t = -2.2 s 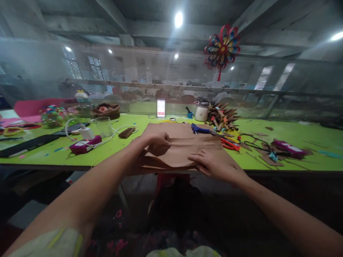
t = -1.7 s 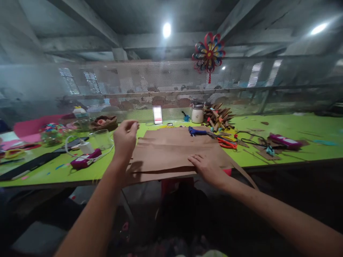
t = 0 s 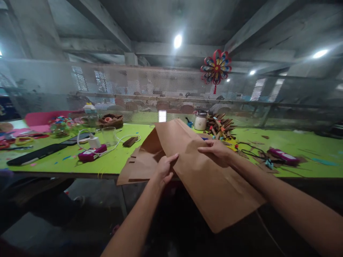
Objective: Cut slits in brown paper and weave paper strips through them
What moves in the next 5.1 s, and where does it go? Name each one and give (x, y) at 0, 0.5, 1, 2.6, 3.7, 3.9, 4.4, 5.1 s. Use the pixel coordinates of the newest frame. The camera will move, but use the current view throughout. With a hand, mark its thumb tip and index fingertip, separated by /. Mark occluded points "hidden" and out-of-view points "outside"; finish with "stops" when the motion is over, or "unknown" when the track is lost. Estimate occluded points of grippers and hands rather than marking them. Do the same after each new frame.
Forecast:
brown paper sheet: (199, 171) (195, 170) (195, 172) (197, 169) (186, 150) (185, 149) (185, 151) (194, 192)
left hand: (180, 155)/(182, 153) (175, 152)/(181, 152) (177, 152)/(183, 153) (181, 158)/(181, 156) (176, 159)/(178, 155) (176, 159)/(177, 156) (169, 157)/(171, 156) (174, 166)/(177, 161)
right hand: (199, 151)/(197, 150) (201, 151)/(198, 149) (204, 155)/(200, 154) (218, 184)/(208, 172) unknown

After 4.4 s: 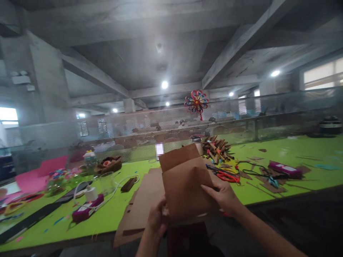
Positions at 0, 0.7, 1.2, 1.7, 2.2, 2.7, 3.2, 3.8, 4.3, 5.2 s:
brown paper sheet: (185, 186) (202, 237) (200, 231) (190, 214) (189, 192) (202, 193) (201, 209) (196, 190) (196, 186) (193, 181)
left hand: (170, 196)/(172, 195) (175, 207)/(178, 200) (175, 203)/(180, 195) (172, 197)/(175, 190) (165, 194)/(168, 190) (178, 194)/(181, 189) (183, 223)/(190, 216) (179, 200)/(177, 217) (178, 192)/(178, 200) (181, 188)/(180, 199)
right hand: (203, 187)/(199, 186) (207, 206)/(207, 209) (202, 204)/(202, 205) (195, 185)/(197, 182) (204, 157)/(207, 160) (218, 210)/(202, 194) (221, 230)/(207, 215) (210, 190)/(223, 205) (205, 185)/(215, 192) (203, 181)/(210, 185)

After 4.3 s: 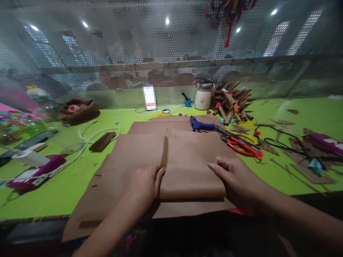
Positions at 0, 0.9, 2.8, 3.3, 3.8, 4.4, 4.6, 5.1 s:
brown paper sheet: (192, 164) (190, 160) (185, 171) (179, 169) (180, 168) (179, 173) (178, 173) (180, 174)
left hand: (163, 170)/(163, 177) (167, 174)/(165, 188) (159, 182)/(145, 197) (159, 184)/(146, 199) (175, 184)/(180, 167) (176, 192)/(176, 165) (177, 197)/(176, 166) (181, 221)/(182, 182)
right hand: (209, 166)/(221, 176) (205, 158)/(214, 164) (203, 175)/(200, 173) (191, 213)/(175, 185) (190, 212)/(173, 183) (197, 210)/(181, 190) (197, 207)/(180, 195) (201, 213)/(181, 202)

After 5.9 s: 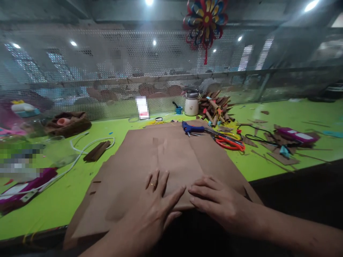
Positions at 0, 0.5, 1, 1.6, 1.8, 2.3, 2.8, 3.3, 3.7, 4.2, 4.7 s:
brown paper sheet: (180, 170) (177, 173) (180, 173) (179, 167) (178, 162) (180, 158) (176, 158) (178, 157) (178, 160) stops
left hand: (175, 210)/(185, 188) (159, 215)/(187, 192) (169, 215)/(187, 192) (177, 208)/(184, 187) (182, 198)/(186, 183) (197, 198)/(196, 174) (198, 206)/(193, 174) (192, 211)/(192, 173) (193, 207)/(193, 174) (195, 209)/(193, 175) (193, 213)/(192, 175)
right hand: (204, 209)/(192, 204) (211, 215)/(201, 217) (197, 148)/(197, 146) (182, 138)/(186, 136) (182, 134)/(186, 135) (185, 134)/(185, 134) (194, 168)/(186, 161) (203, 210)/(193, 181) (203, 201)/(193, 183) (204, 202)/(191, 185) (208, 200)/(192, 186)

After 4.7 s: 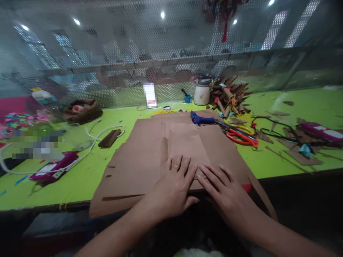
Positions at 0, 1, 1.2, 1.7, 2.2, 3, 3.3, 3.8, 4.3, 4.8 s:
brown paper sheet: (185, 151) (182, 152) (183, 155) (189, 157) (186, 158) (186, 145) (185, 143) (186, 147) (185, 146) (188, 147)
scissors with red and black handles: (229, 127) (229, 127) (229, 127) (229, 127) (229, 127) (229, 127) (232, 126) (246, 122) (211, 134) (231, 165)
left hand: (196, 200)/(197, 166) (195, 209)/(191, 173) (193, 208)/(191, 173) (173, 215)/(174, 177) (186, 210)/(182, 181) (178, 152)/(173, 152) (175, 151)/(172, 151) (176, 152)/(173, 152) (174, 152)/(171, 152) (184, 157)/(175, 153)
right hand: (212, 190)/(197, 177) (213, 192)/(190, 177) (215, 194)/(191, 178) (231, 200)/(212, 177) (203, 194)/(188, 179) (242, 159)/(231, 156) (240, 129)/(240, 130) (244, 129)/(245, 129) (218, 140)/(215, 137) (237, 173)/(225, 163)

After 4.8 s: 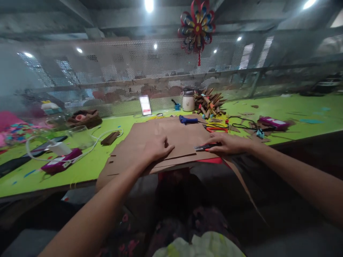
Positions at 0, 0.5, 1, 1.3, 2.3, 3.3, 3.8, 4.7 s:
scissors with red and black handles: (207, 147) (208, 152) (208, 153) (206, 152) (201, 154) (196, 156) (193, 157) (187, 159)
right hand: (210, 150)/(203, 147) (212, 154)/(204, 150) (215, 156)/(206, 151) (213, 156)/(204, 152) (205, 156)/(198, 154) (201, 157)/(196, 155) (197, 159)/(195, 158) (193, 160)/(189, 160)

